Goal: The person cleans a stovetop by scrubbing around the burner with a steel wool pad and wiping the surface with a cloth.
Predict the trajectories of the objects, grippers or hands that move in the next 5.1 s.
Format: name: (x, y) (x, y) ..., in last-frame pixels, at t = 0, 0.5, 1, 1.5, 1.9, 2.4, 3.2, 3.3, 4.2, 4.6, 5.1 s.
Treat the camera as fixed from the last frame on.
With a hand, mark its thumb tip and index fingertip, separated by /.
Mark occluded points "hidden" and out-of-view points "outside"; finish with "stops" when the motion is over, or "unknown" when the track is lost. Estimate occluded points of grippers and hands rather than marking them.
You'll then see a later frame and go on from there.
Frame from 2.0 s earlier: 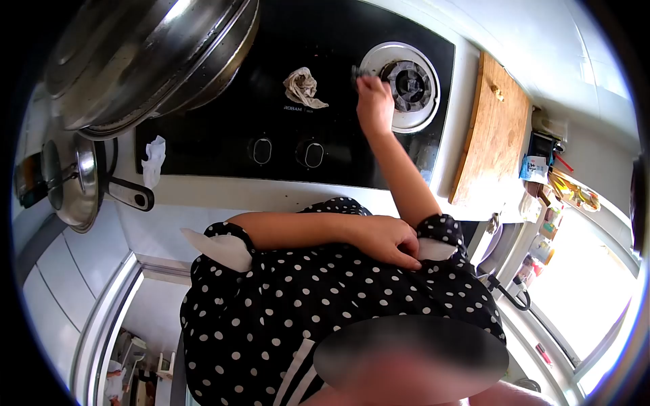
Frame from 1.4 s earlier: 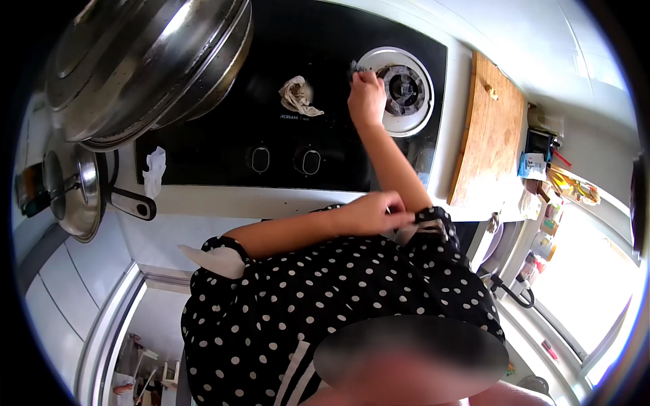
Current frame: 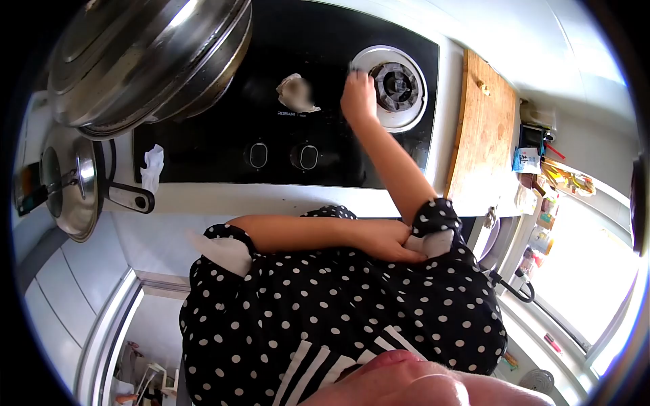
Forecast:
gray steel wool pad: (357, 72) (358, 73) (359, 69) (365, 59) (363, 72) (361, 88) (367, 67) (366, 67) (381, 51) (375, 60) (381, 52)
left hand: (423, 263)/(409, 257) (415, 256)/(384, 262) (422, 260)/(392, 265) (425, 257)/(392, 265) (413, 255)/(387, 263) (398, 262)/(373, 260) (366, 88)/(370, 75) (365, 86)/(369, 76) (374, 67)/(381, 61) (368, 73)/(375, 67) (372, 67)/(382, 62)
right hand: (349, 88)/(352, 81) (349, 83)/(353, 75) (351, 80)/(354, 71) (357, 69)/(361, 59) (349, 62)/(353, 63) (349, 105)/(355, 92) (373, 145)/(377, 131) (381, 155)/(385, 141) (407, 139)/(409, 125) (409, 141)/(411, 127) unknown

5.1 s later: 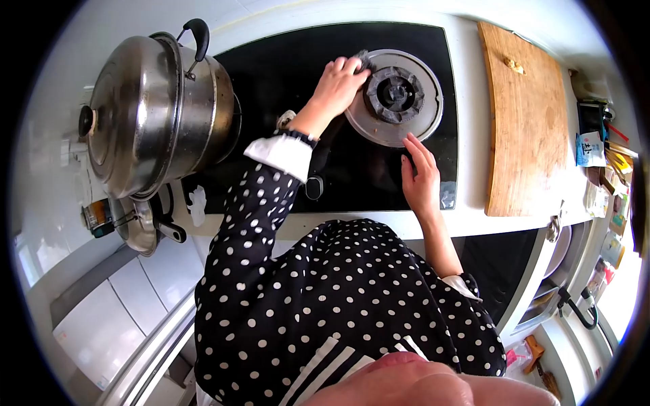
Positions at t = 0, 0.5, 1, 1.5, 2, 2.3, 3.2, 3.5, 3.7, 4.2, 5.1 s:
gray steel wool pad: (363, 62) (360, 74) (355, 104) (349, 83) (351, 95) (378, 135) (365, 117) (359, 112) (376, 129) (374, 133) (378, 137)
left hand: (358, 82)/(367, 72) (356, 90)/(362, 80) (360, 120)/(362, 108) (360, 103)/(357, 92) (365, 115)/(360, 102) (385, 145)/(378, 131) (379, 125)/(370, 115) (377, 123)/(366, 112) (386, 136)/(377, 128) (382, 144)/(381, 130) (390, 144)/(376, 131)

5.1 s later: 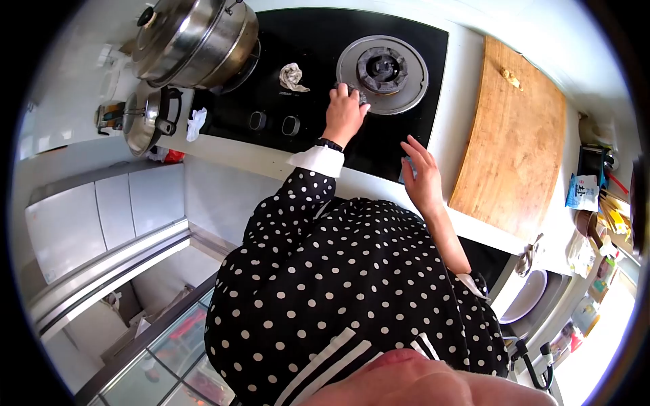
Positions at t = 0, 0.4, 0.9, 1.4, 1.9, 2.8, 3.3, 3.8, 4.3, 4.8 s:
gray steel wool pad: (355, 95) (346, 88) (341, 89) (357, 97) (362, 96) (378, 100) (405, 98) (386, 100) (413, 95) (415, 102)
left hand: (364, 104)/(356, 90) (324, 143)/(320, 126) (300, 146)/(303, 131) (297, 145)/(301, 133) (310, 146)/(313, 133) (333, 160)/(336, 147) (337, 165)/(342, 151) (339, 164)/(345, 152) (335, 160)/(342, 148) (353, 164)/(361, 153)
right hand: (404, 160)/(403, 143) (348, 119)/(345, 94) (343, 106)/(341, 87) (362, 113)/(358, 94) (365, 109)/(360, 94) (379, 110)/(376, 102) (412, 108)/(406, 98) (384, 111)/(384, 97) (407, 105)/(405, 91) (400, 112)/(398, 96)

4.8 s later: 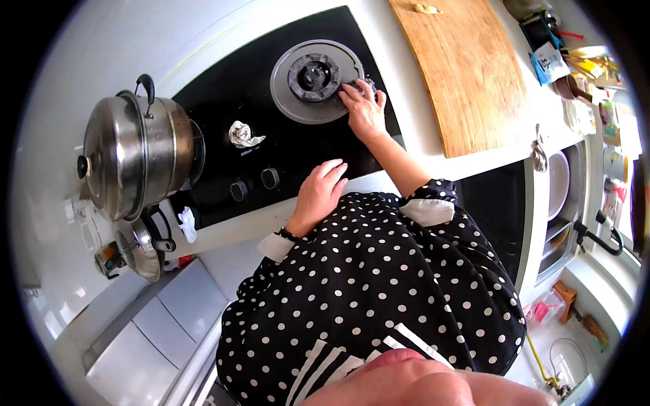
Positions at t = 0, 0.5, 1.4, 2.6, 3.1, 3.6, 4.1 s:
gray steel wool pad: (361, 88) (365, 65) (371, 73) (366, 98) (359, 88) (318, 41) (287, 52)
left hand: (345, 180)/(345, 166) (362, 182)/(364, 167) (364, 177)/(363, 163) (325, 191)/(326, 175) (312, 193)/(312, 179) (312, 168)/(311, 152) (314, 151)/(309, 137)
right hand: (354, 105)/(343, 93) (356, 82)/(349, 70) (352, 89)/(351, 74) (346, 108)/(345, 98) (348, 98)/(346, 87) (325, 51)/(311, 51) (298, 55)/(285, 62)

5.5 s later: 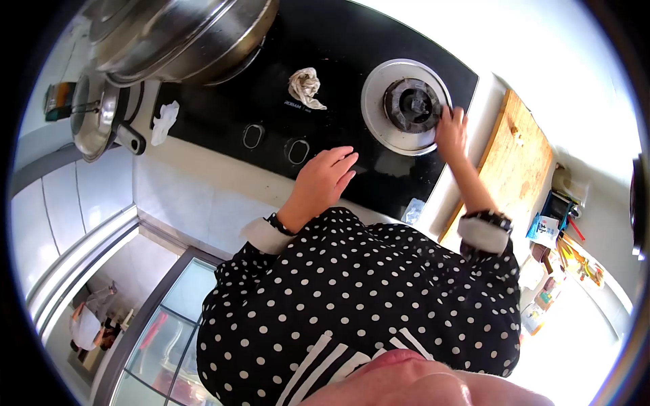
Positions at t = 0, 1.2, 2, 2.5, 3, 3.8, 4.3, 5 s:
gray steel wool pad: (443, 114) (285, 149) (293, 148) (299, 146) (327, 149) (342, 167) (331, 167) (342, 162)
crumpled stained wiping cloth: (305, 87) (303, 84) (379, 87) (376, 88) (420, 140) (439, 94) (409, 146) (428, 135)
left hand: (351, 173)/(355, 156) (283, 146)/(282, 121) (292, 145)/(294, 122) (298, 142)/(302, 120) (325, 144)/(331, 123) (339, 164)/(339, 141) (329, 162)/(331, 139) (339, 157)/(343, 134)
right hand: (442, 120)/(443, 107) (296, 99)/(291, 83) (365, 103)/(370, 89) (370, 102)/(366, 86) (427, 153)/(419, 138) (449, 106)/(438, 93) (416, 153)/(414, 150) (432, 141)/(433, 138)

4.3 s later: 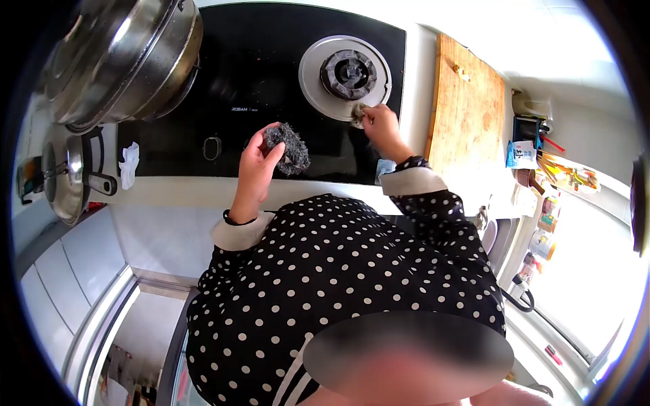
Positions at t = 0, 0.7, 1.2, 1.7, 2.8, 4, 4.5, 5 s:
gray steel wool pad: (286, 148) (294, 140) (291, 142) (281, 154) (244, 159) (243, 146) (254, 141) (258, 144)
crumpled stained wiping cloth: (360, 115) (375, 98) (341, 107) (358, 110) (300, 93) (351, 43) (336, 41) (303, 75)
left hand: (283, 144)/(279, 124) (291, 135)/(288, 116) (288, 137)/(285, 117) (279, 148)/(277, 129) (239, 155)/(234, 136) (237, 143)/(231, 127) (249, 139)/(242, 123) (252, 142)/(246, 124)
right hand: (366, 116)/(363, 114) (377, 100)/(378, 98) (343, 112)/(341, 104) (366, 114)/(357, 106) (305, 96)/(306, 89) (355, 42)/(355, 42) (344, 40)/(342, 41) (307, 71)/(301, 71)

